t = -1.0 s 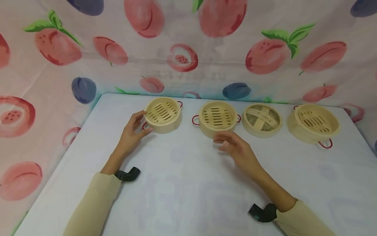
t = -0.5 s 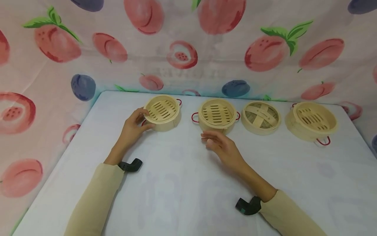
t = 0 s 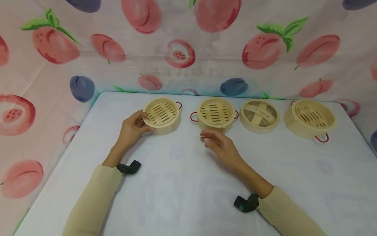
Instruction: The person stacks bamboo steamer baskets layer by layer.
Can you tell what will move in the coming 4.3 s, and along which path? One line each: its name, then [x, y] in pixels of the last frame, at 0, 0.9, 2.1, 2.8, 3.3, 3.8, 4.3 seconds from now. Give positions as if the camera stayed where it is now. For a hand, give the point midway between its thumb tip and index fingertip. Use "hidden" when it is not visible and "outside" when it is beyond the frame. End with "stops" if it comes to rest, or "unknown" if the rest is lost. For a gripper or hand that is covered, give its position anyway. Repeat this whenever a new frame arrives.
bamboo steamer basket with red handles: [162, 115] [159, 121] [177, 145] [193, 154] [200, 157] [203, 159] [203, 156]
left hand: [152, 124] [146, 133] [160, 154] [176, 156] [183, 157] [188, 159] [188, 156]
right hand: [204, 138] [197, 132] [199, 143] [213, 153] [220, 159] stops

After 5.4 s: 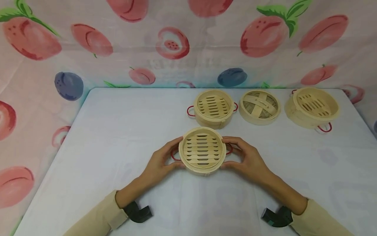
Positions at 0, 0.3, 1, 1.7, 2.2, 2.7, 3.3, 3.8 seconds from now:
left hand: [185, 153] [185, 153] [186, 153] [191, 154] [192, 150] stops
right hand: [222, 154] [223, 153] [256, 128] [323, 111] [332, 114] [328, 116] [324, 116] [321, 117]

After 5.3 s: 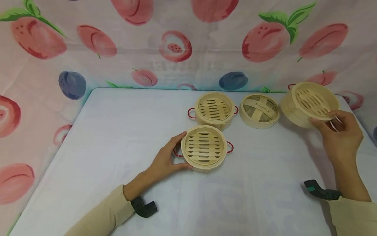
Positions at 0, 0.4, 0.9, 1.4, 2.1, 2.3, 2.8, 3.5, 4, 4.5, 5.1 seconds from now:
bamboo steamer basket with red handles: hidden hidden [204, 148] [204, 148] [204, 148] [204, 148] [204, 149] [204, 149] [204, 152] [203, 159] [202, 165]
bamboo steamer basket with red handles: [310, 105] [301, 102] [290, 96] [273, 93] [250, 101] [248, 102] [239, 108] [229, 117] [221, 124] [215, 130] [209, 136]
right hand: [318, 116] [312, 114] [302, 110] [287, 107] [270, 115] [267, 117] [259, 122] [250, 131] [243, 136] [238, 141] [231, 146]

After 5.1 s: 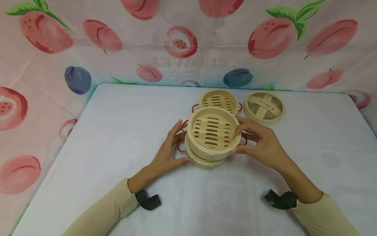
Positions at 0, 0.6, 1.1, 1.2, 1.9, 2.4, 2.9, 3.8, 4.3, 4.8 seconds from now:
right hand: [235, 143] [229, 148] [225, 151] [226, 151] [230, 143] [230, 146] [230, 140] [231, 137] stops

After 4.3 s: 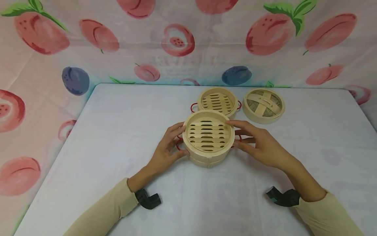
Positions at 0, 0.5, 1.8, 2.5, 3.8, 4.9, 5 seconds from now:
right hand: [231, 134] [231, 134] [231, 132] [231, 131] [236, 108] [232, 113] [233, 114]

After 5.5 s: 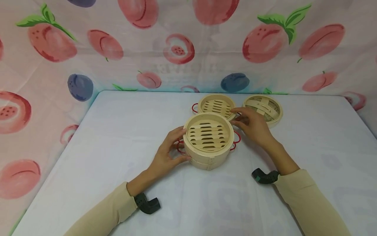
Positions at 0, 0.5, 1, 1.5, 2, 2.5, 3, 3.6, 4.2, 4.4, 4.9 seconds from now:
bamboo steamer basket with red handles: [217, 107] [219, 107] [220, 107] [224, 105] [231, 97] [233, 93] [232, 93] [228, 98] [224, 102] [224, 103] [222, 104]
right hand: [232, 117] [233, 119] [233, 121] [238, 115] [246, 108] [249, 105] [250, 105] [248, 108] [245, 111] [244, 111] [242, 114]

